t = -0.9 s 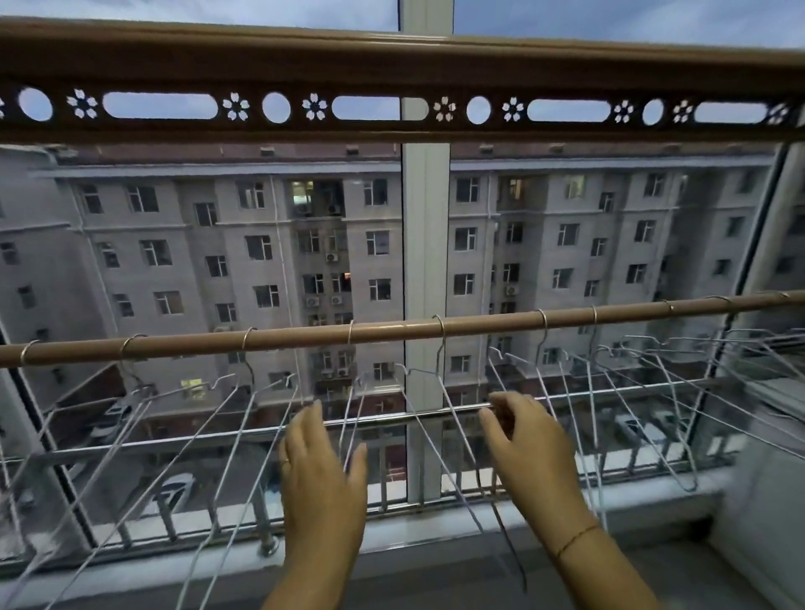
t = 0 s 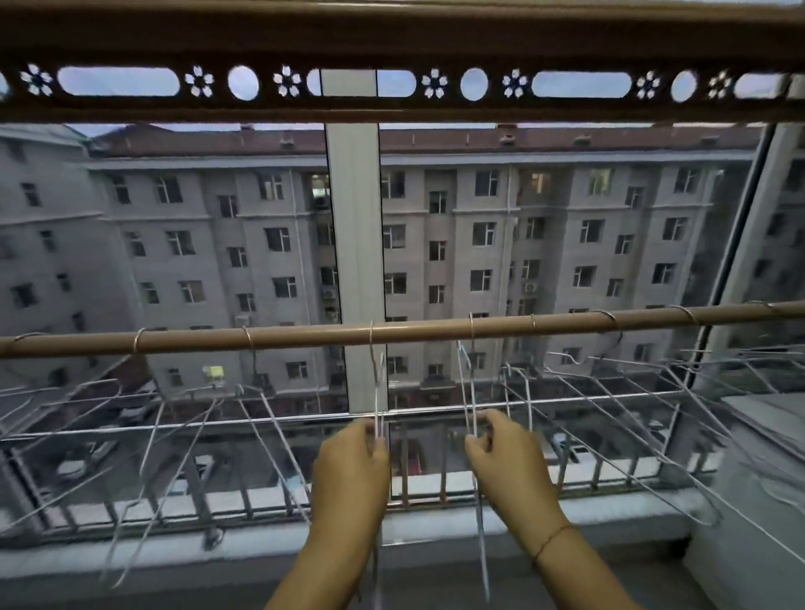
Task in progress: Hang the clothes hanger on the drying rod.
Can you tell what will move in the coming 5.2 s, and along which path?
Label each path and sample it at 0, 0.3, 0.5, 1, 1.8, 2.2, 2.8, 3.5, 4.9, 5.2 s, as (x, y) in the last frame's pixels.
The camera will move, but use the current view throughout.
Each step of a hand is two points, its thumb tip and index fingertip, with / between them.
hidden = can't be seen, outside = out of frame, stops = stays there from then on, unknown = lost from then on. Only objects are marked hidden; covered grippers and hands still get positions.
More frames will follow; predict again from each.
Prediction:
pink wire hanger: (379, 465) (349, 463) (346, 458) (358, 451) (358, 451) (358, 451) (358, 451) (358, 451) hidden hidden
pale green wire hanger: (475, 453) (451, 448) (446, 453) (433, 374) (392, 443) stops
pale blue wire hanger: (528, 409) (528, 409) (528, 409) (528, 409) (512, 418) (508, 409) (531, 386) (549, 417) (640, 407) (640, 407)
white wire hanger: (629, 434) (629, 434) (629, 434) (585, 409) (550, 431) (545, 428) (566, 438) (598, 430) (667, 415) (667, 415)
light gray wire hanger: hidden hidden hidden hidden (690, 422) (690, 422) (690, 422) (690, 422) (690, 422) outside
left hand: (376, 433)/(380, 455) (348, 426)/(355, 444) (350, 420)/(341, 406) (513, 386)/(509, 361) (563, 412)/(552, 395) (573, 404)/(547, 383) (663, 382)/(633, 349) (654, 397)/(625, 367) outside outside
right hand: (472, 427)/(467, 416) (458, 425)/(450, 413) (446, 409)/(450, 391) (595, 401)/(609, 380) (654, 408)/(654, 425) (651, 404)/(648, 415) (679, 397)/(682, 407) (728, 393)/(728, 408) outside outside

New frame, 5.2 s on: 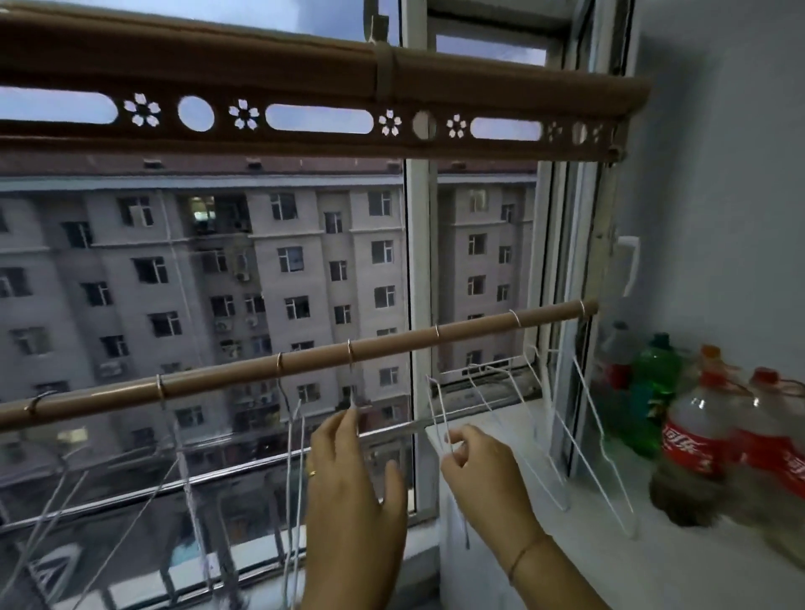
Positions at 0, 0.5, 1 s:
light gray wire hanger: (356, 421) (408, 408) (439, 423)
white wire hanger: (447, 447) (500, 428) (522, 435)
left hand: (395, 451)/(355, 392) (417, 444)/(392, 386) (461, 429)/(418, 385)
right hand: (448, 446)/(441, 424) (497, 422)/(485, 408) (508, 415)/(511, 387)

